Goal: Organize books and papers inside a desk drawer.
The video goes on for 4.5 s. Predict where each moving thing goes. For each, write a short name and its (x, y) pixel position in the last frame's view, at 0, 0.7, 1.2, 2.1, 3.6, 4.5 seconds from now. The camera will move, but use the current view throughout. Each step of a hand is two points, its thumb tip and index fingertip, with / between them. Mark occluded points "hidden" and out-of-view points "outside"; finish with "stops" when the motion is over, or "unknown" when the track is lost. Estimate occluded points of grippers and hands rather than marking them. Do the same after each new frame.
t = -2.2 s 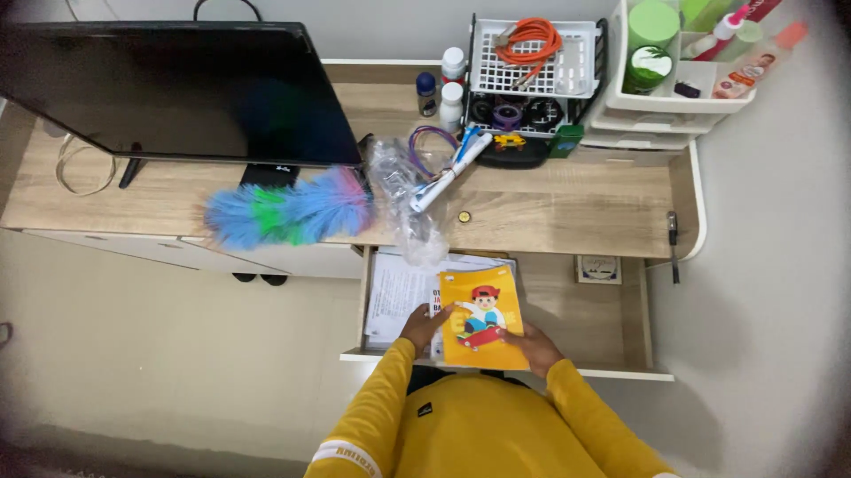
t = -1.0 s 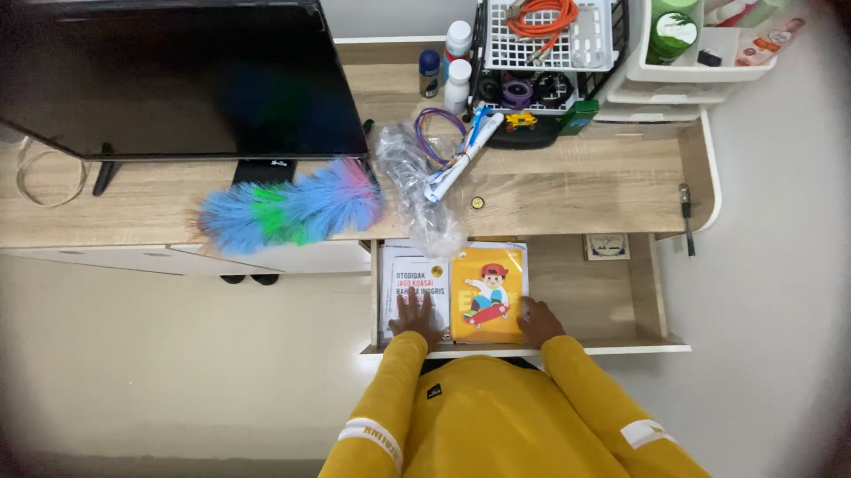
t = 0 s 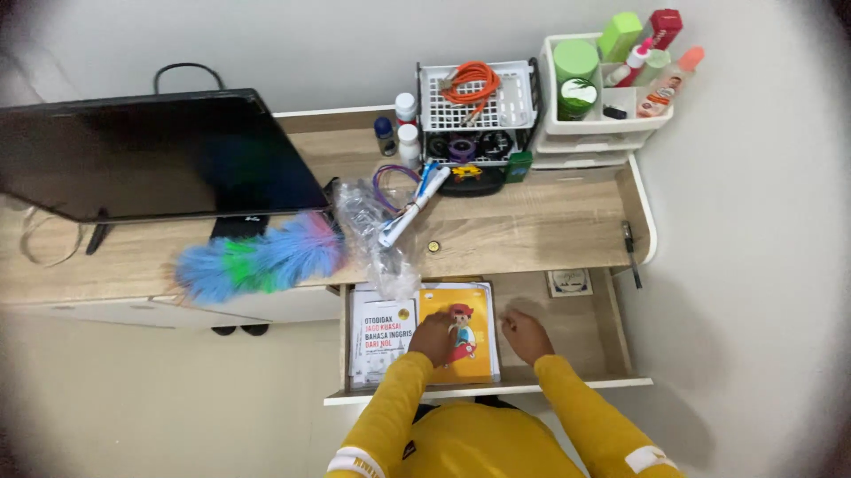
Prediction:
small round gold tin: (433, 246) (449, 251) hidden hidden hidden (548, 297)
left hand: (455, 333)/(455, 323) (457, 302)/(458, 288) (468, 321)/(470, 315) (473, 342)/(470, 339) (424, 315)/(422, 311) (280, 254)/(278, 237)
right hand: (503, 326)/(502, 318) (458, 278)/(445, 256) (488, 293)/(485, 276) (540, 330)/(542, 326) (525, 299)/(521, 288) (433, 331)/(431, 324)

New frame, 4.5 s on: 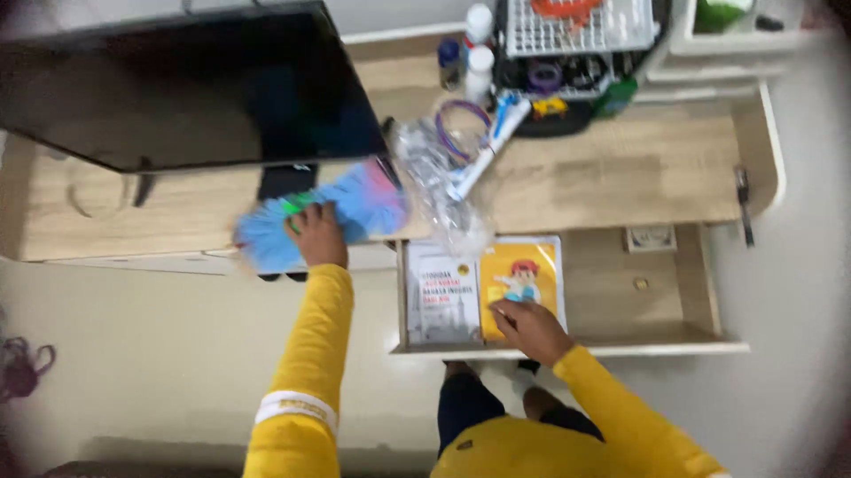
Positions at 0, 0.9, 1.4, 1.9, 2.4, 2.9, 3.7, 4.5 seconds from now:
blue, green and pink feather duster: (322, 216) (643, 394) (630, 305) (610, 308) (625, 319) (541, 292) (465, 308) (461, 336)
left hand: (332, 221)/(329, 202) (602, 409)/(630, 396) (533, 370)/(541, 352) (521, 334)/(513, 316) (479, 320)/(473, 307) (425, 326)/(420, 318) (368, 359)/(363, 353) (376, 322)/(374, 316)
right hand: (496, 318)/(493, 310) (630, 409)/(617, 381) (612, 307)/(637, 280) (619, 305)/(601, 288) (613, 323)/(601, 315) (552, 308)/(533, 295) (486, 294)/(454, 289) (474, 337)/(462, 321)

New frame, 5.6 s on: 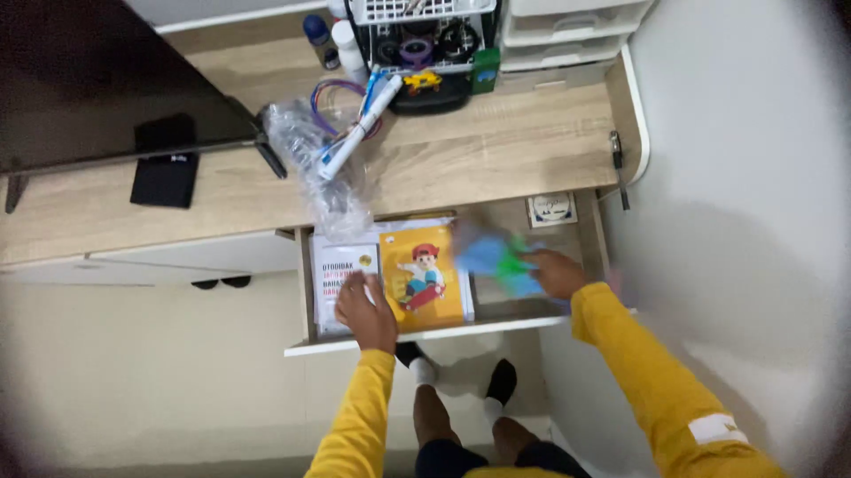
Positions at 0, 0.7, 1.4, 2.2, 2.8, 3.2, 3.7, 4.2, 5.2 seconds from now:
blue, green and pink feather duster: (525, 268) (545, 300) (581, 325) (530, 184) (520, 176) stops
rolled white and blue paper: (359, 127) (359, 127) (359, 127) (359, 127) (382, 181) (502, 286) (531, 315) (533, 369) (533, 369)
clear plastic bag of eyeglasses: (316, 169) (316, 169) (316, 169) (316, 169) (316, 169) (316, 169) (316, 169) (316, 169) (351, 211)
left hand: (371, 277)/(367, 272) (428, 295)/(421, 288) (421, 285)/(419, 282) (401, 248)/(398, 236) (361, 218)/(363, 205) (437, 305)/(444, 290) (483, 319)/(488, 314) (489, 305)/(478, 307) (361, 222)/(369, 228)
right hand: (527, 273)/(510, 254) (536, 305)/(533, 303) (591, 316)/(572, 305) (483, 191)/(471, 169) (440, 246)/(435, 220) (514, 289)/(500, 257) (545, 327)/(539, 303) (546, 308)/(536, 300) (371, 208)/(388, 196)

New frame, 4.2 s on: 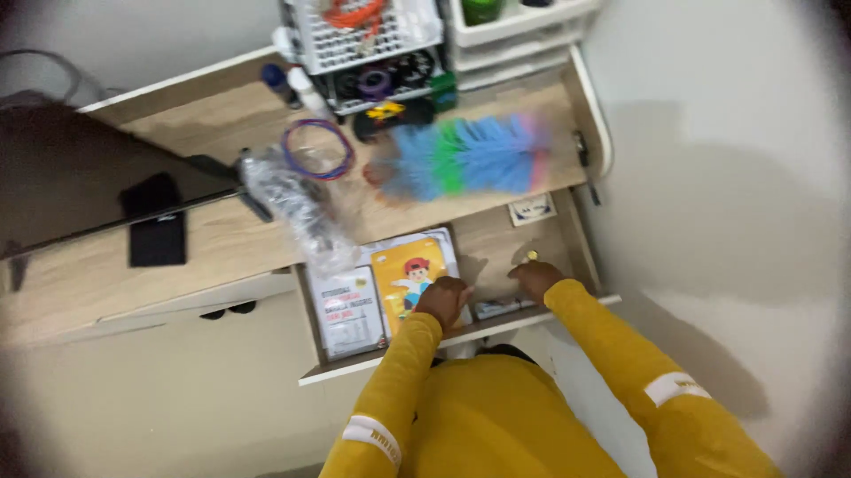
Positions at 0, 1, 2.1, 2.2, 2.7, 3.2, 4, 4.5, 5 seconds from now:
clear plastic bag of eyeglasses: (300, 212) (326, 228) (322, 262) (324, 261) (350, 247) (348, 288) (326, 274) (253, 256) (218, 166)
left hand: (470, 290)/(462, 294) (339, 234)/(349, 238) (301, 252)/(334, 224) (299, 249)/(342, 222) (284, 252)/(326, 216) (286, 273)/(320, 244) (303, 275)/(321, 250) (247, 241)/(303, 211) (172, 99)/(198, 82)
right hand: (524, 284)/(514, 277) (345, 221)/(360, 207) (370, 194)/(357, 191) (364, 193)/(351, 187) (390, 150)/(388, 118) (373, 231)/(374, 225) (315, 221)/(308, 206) (94, 200)/(93, 159) outside

